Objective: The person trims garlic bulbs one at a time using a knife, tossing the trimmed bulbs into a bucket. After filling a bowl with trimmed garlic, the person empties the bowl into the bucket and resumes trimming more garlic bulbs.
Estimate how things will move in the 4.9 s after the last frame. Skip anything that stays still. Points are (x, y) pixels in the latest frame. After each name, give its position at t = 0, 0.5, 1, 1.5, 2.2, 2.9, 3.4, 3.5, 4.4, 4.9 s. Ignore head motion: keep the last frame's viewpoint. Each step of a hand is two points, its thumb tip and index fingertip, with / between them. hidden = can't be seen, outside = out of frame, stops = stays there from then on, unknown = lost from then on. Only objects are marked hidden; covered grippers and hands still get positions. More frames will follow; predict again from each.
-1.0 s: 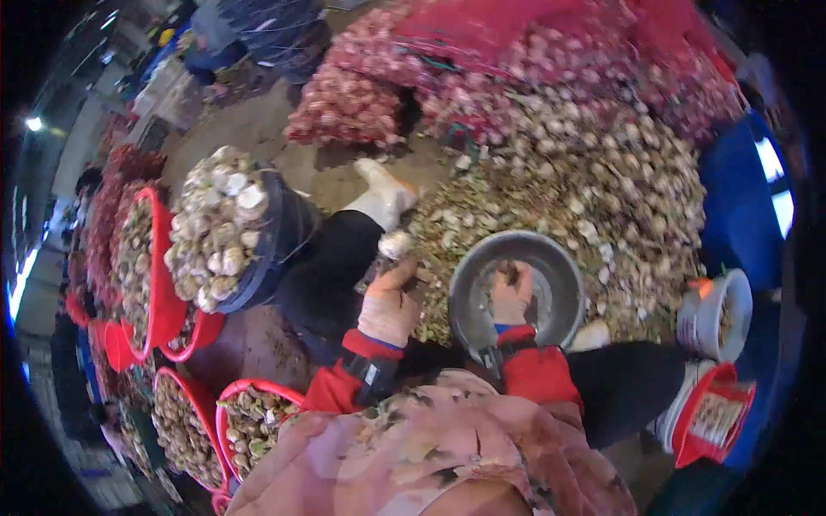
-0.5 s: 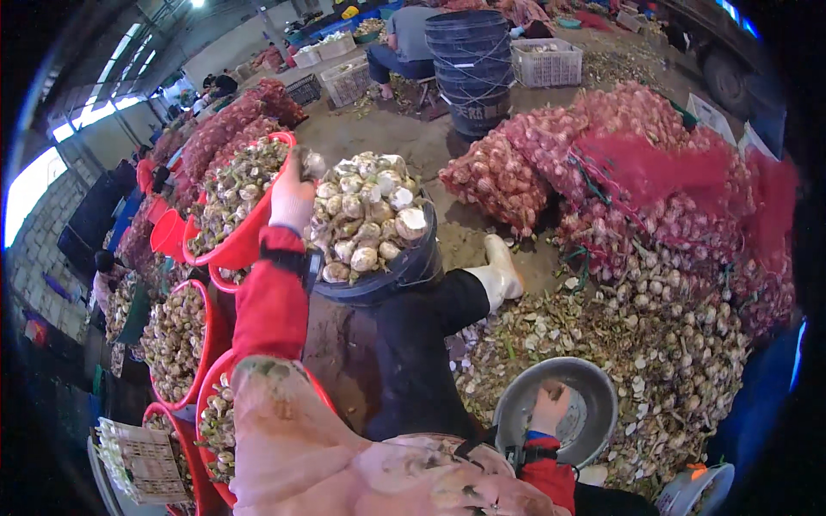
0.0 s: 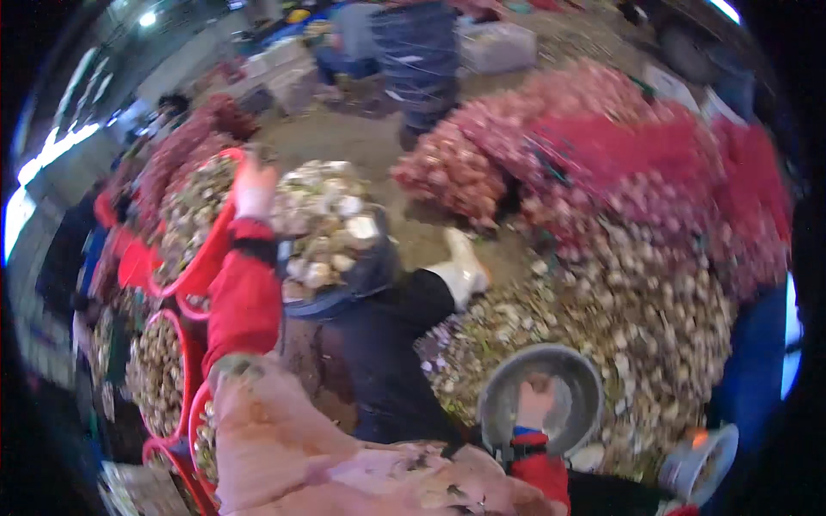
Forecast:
trimming knife: (538, 382) (561, 389) (573, 393) (547, 367) (454, 387) (469, 374) (515, 376) (515, 375) (569, 389) (580, 405)
garlic bulb: hidden hidden (604, 297) (494, 356) (456, 368) (442, 336) (319, 255) (250, 212) hidden hidden
left hand: (249, 171)/(248, 154) (576, 282)/(578, 272) (595, 296)/(594, 285) (501, 382)/(511, 353) (469, 395)/(469, 360) (466, 353)/(475, 340) (339, 274)/(333, 252) (283, 223)/(262, 200) (547, 291)/(553, 277) (602, 297)/(593, 284)
right hand: (513, 376)/(522, 371) (534, 374)/(543, 369) (550, 377)/(558, 372) (516, 374)/(523, 356) (484, 384)/(485, 372) (475, 373)/(483, 357) (498, 379)/(503, 374) (500, 378)/(505, 373) (545, 374)/(553, 371) (555, 384)/(564, 379)

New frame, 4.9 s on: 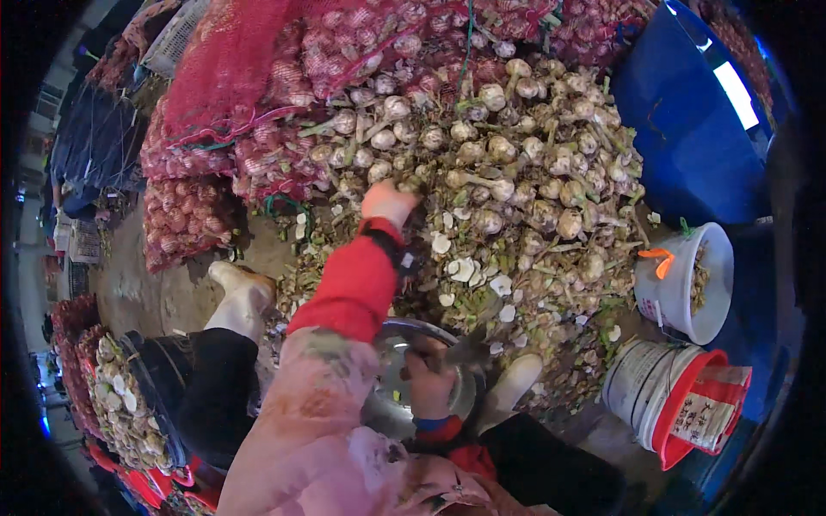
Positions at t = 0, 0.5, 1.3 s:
trimming knife: (463, 352) (322, 383) (342, 399)
garlic bulb: (408, 188) (285, 375) (231, 412)
left hand: (410, 196)/(393, 187) (305, 388)/(282, 347) (239, 416)/(232, 390)
right hand: (409, 353)/(420, 337) (340, 388)/(336, 375) (336, 395)/(331, 389)

